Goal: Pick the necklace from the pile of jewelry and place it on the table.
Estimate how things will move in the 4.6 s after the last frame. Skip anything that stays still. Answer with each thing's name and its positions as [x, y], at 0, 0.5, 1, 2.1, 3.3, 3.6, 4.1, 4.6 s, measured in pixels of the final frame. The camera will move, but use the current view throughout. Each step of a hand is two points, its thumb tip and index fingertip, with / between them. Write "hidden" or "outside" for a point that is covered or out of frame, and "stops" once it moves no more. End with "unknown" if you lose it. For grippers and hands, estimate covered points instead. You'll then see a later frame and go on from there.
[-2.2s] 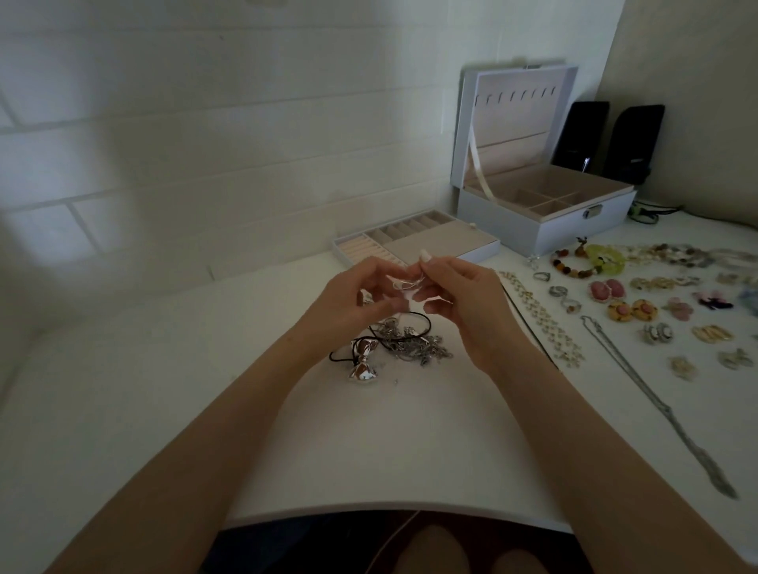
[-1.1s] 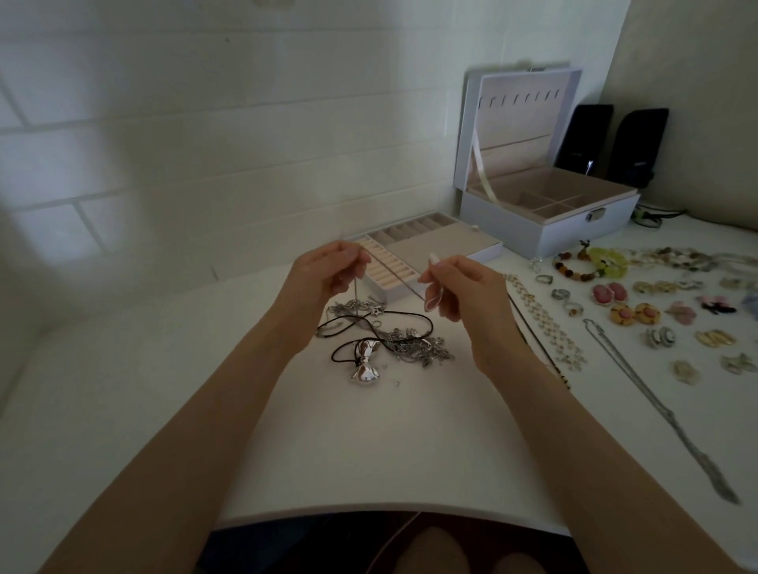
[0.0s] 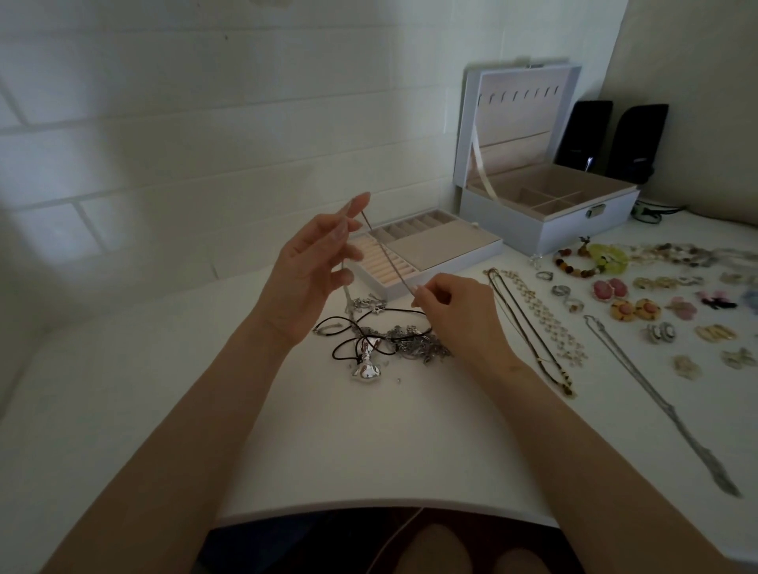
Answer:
thin silver necklace with looped bow: [388, 257] [409, 268] [489, 305] [498, 356] [504, 352] stops
chunky silver chain necklace: [367, 305] [367, 305] [367, 305] [367, 305] [367, 305] [367, 305] [367, 305] [347, 287]
silver cross pendant necklace: [432, 348] [432, 348] [432, 348] [432, 348] [413, 336] [394, 336] [385, 335] hidden
black cord necklace with silver bow pendant: [366, 359] [366, 359] [366, 359] [366, 359] [342, 357] [339, 354] [312, 363] [312, 363]
left hand: [352, 229]/[360, 229] [378, 255]/[387, 260] [457, 211]/[463, 227] [477, 259]/[468, 258] [338, 324]/[366, 321] [361, 332]/[359, 322] [355, 302]/[346, 296] [365, 275]/[356, 272]
right hand: [420, 283]/[420, 305] [414, 272]/[408, 279] [502, 331]/[501, 309] [519, 401]/[543, 417] [424, 337]/[417, 323] [409, 327]/[407, 329] [396, 327]/[396, 317] [349, 295]/[357, 265]

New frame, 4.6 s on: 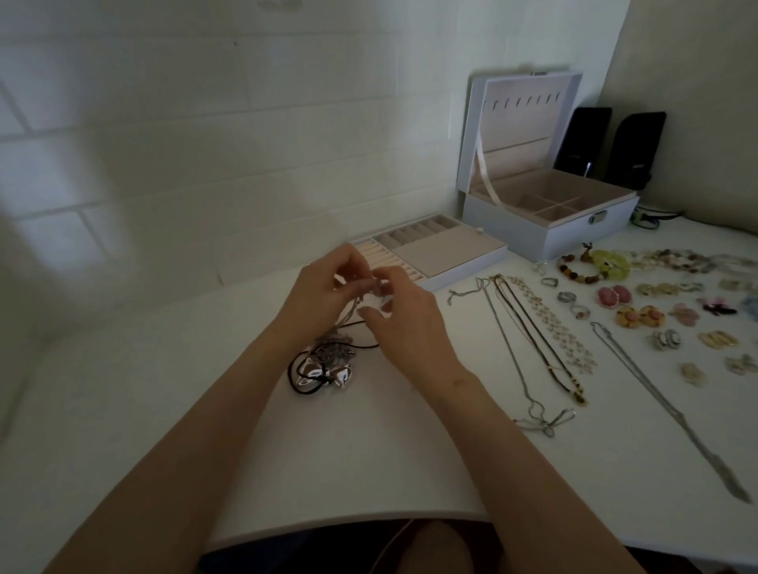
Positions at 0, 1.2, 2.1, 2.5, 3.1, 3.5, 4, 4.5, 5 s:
chunky silver chain necklace: [360, 296] [364, 271] [374, 237] [461, 291] [508, 337] [510, 340] [500, 350] [508, 365] [475, 344]
left hand: [376, 283]/[367, 281] [358, 253]/[358, 258] [336, 179]/[346, 194] [432, 217]/[440, 226] [482, 273]/[476, 275] [476, 266]/[473, 268] [470, 279]/[464, 279] [469, 289]/[465, 280] [408, 348]/[406, 333]
right hand: [361, 303]/[367, 273] [368, 255]/[366, 252] [407, 264]/[399, 246] [446, 338]/[446, 346] [499, 409]/[509, 407] [489, 411]/[510, 410] [484, 433]/[504, 429] [476, 478]/[499, 457] [439, 338]/[431, 327]

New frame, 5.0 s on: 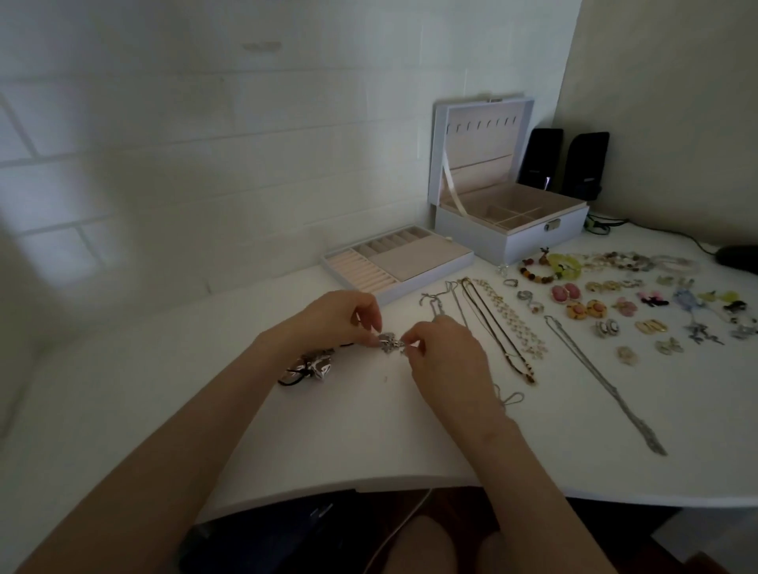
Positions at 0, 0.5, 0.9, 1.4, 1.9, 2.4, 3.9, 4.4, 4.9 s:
silver cross pendant necklace: [390, 343] [380, 341] [367, 313] [366, 307] [368, 305] [374, 293] [360, 316] [373, 311] [378, 301]
left hand: [382, 344]/[380, 330] [360, 337]/[352, 333] [346, 308]/[346, 304] [346, 301]/[345, 303] [344, 279]/[358, 288] [349, 304]/[352, 300] [315, 255]/[317, 260] [298, 251]/[290, 257] [306, 252]/[313, 263]
right hand: [408, 332]/[402, 324] [416, 357]/[404, 352] [410, 363]/[397, 353] [377, 344]/[368, 318] [372, 296]/[366, 297] [379, 282]/[370, 286] [342, 324]/[351, 276] [365, 305]/[362, 293] [379, 302]/[379, 280]

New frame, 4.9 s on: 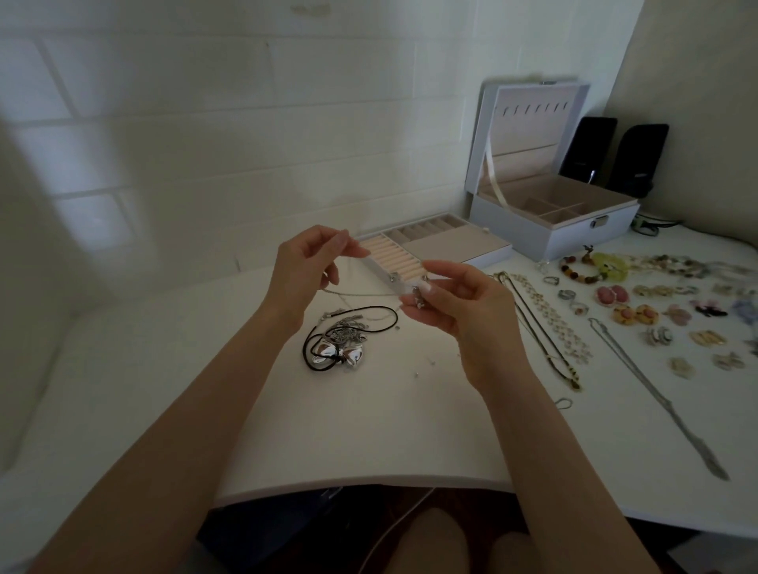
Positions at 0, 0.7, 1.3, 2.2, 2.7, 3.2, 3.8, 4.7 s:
silver cross pendant necklace: [412, 290] [500, 307] [535, 385] [515, 416] [526, 433] [520, 446] [496, 454] [503, 453]
left hand: [344, 234]/[351, 246] [399, 234]/[414, 235] [465, 263]/[467, 267] [462, 289]/[452, 276] [464, 335]/[436, 329] [444, 340]/[456, 326] [459, 309]/[448, 301] [437, 305]/[440, 299]
right hand: [421, 291]/[421, 268] [494, 294]/[495, 287] [535, 381]/[540, 381] [521, 409]/[529, 403] [516, 403]/[519, 401] [506, 419]/[513, 416] [502, 430]/[509, 424] [466, 375]/[470, 383]

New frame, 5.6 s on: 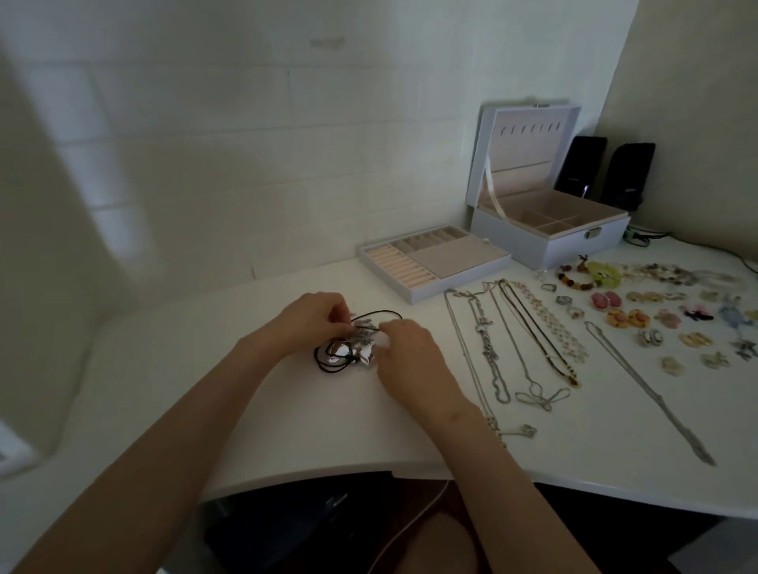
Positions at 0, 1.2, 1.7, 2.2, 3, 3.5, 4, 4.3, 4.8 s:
black cord necklace with silver bow pendant: [352, 353] [344, 356] [342, 356] [345, 354] [349, 351] [347, 338] [341, 267] [316, 225] [306, 259]
tangled silver snake chain: [361, 333] [357, 315] [361, 301] [361, 297] [350, 317] [366, 329] [354, 332] stops
left hand: [353, 327]/[347, 324] [341, 293]/[341, 290] [358, 299]/[358, 303] [344, 290]/[347, 297] [333, 284]/[323, 280] [360, 343]/[339, 335] [343, 273]/[341, 268] [309, 226]/[327, 230] [311, 256]/[301, 261]
right hand: [380, 343]/[378, 325] [367, 304]/[357, 299] [366, 282]/[355, 271] [358, 273]/[352, 252] [350, 276]/[343, 262] [371, 313]/[347, 305] [343, 295]/[337, 262] [343, 292]/[335, 285] [355, 252]/[347, 257]

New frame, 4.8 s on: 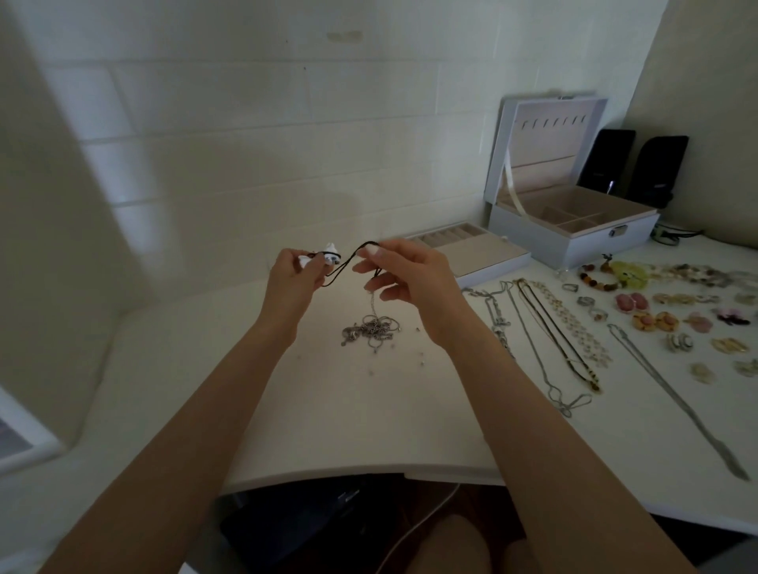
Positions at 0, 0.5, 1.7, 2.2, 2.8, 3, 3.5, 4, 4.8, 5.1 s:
black cord necklace with silver bow pendant: [320, 258] [316, 289] [321, 299] stops
tangled silver snake chain: [371, 330] [371, 330] [366, 266] [394, 231] [399, 243] [399, 242] [418, 281] [419, 299] [414, 300] [418, 309]
left hand: [326, 254]/[315, 258] [322, 291]/[318, 287] [398, 395]/[343, 299] [432, 321]/[365, 279] [351, 278]/[350, 259] [376, 224]/[402, 250] [405, 267]/[416, 269] [410, 277]/[413, 281] [400, 289]/[409, 279] [398, 274]/[406, 278]
right hand: [370, 250]/[362, 255] [313, 302]/[313, 312] [376, 261]/[373, 268] [404, 230]/[403, 231] [408, 242]/[408, 245] [407, 242]/[407, 244] [426, 275]/[428, 274] [429, 281]/[425, 280] [434, 252]/[427, 264] [413, 278]/[422, 306]

